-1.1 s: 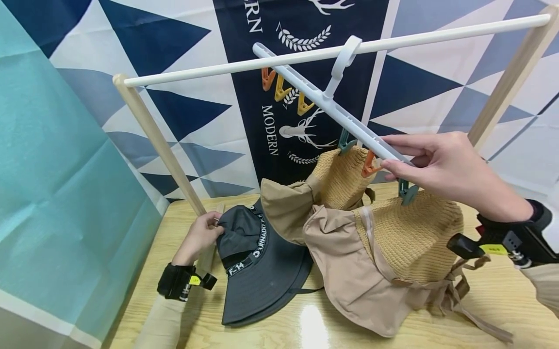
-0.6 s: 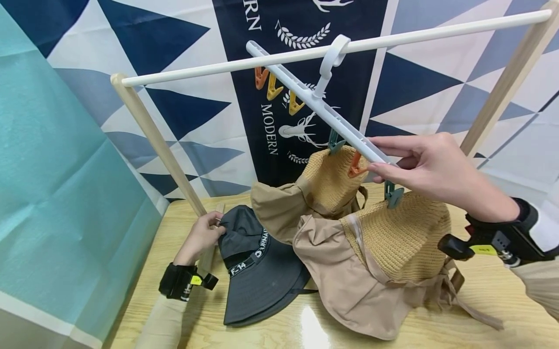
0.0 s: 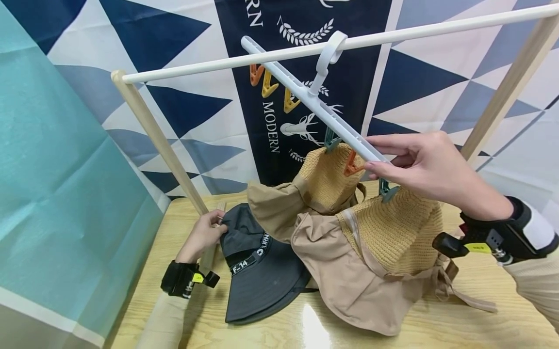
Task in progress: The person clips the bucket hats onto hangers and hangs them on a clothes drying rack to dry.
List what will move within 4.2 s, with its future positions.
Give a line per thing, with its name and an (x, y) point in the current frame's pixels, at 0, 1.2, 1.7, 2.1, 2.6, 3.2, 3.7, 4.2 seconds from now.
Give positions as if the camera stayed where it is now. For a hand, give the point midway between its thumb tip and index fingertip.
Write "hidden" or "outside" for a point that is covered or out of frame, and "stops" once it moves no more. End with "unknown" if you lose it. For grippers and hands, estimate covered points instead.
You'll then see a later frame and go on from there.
left hand: (237, 223) (238, 224) (239, 224) (240, 224) (239, 223) (235, 243) (242, 253) (256, 267)
right hand: (377, 155) (406, 157) (427, 154) (428, 159) (423, 163) (425, 162) stops

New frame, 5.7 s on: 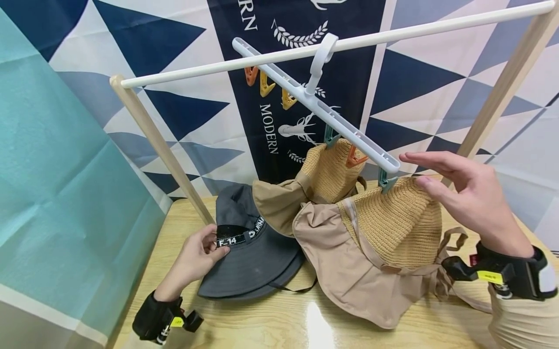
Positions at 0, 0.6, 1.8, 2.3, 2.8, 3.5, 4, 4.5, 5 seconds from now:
black bucket hat with lettered band: (249, 246) (234, 233) (225, 203) (225, 194) (230, 194) (243, 184) (259, 171) (271, 166) (272, 166)
left hand: (236, 244) (225, 226) (208, 200) (204, 190) (208, 189) (229, 176) (248, 164) (262, 157) (263, 156)
right hand: (420, 168) (420, 169) (417, 171) stops

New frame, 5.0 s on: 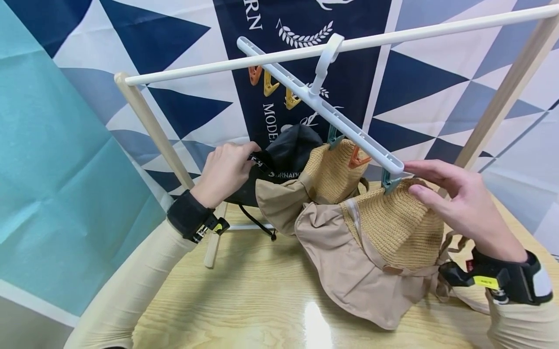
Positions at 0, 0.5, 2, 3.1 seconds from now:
right hand: (418, 176) (432, 155) (384, 114) unknown

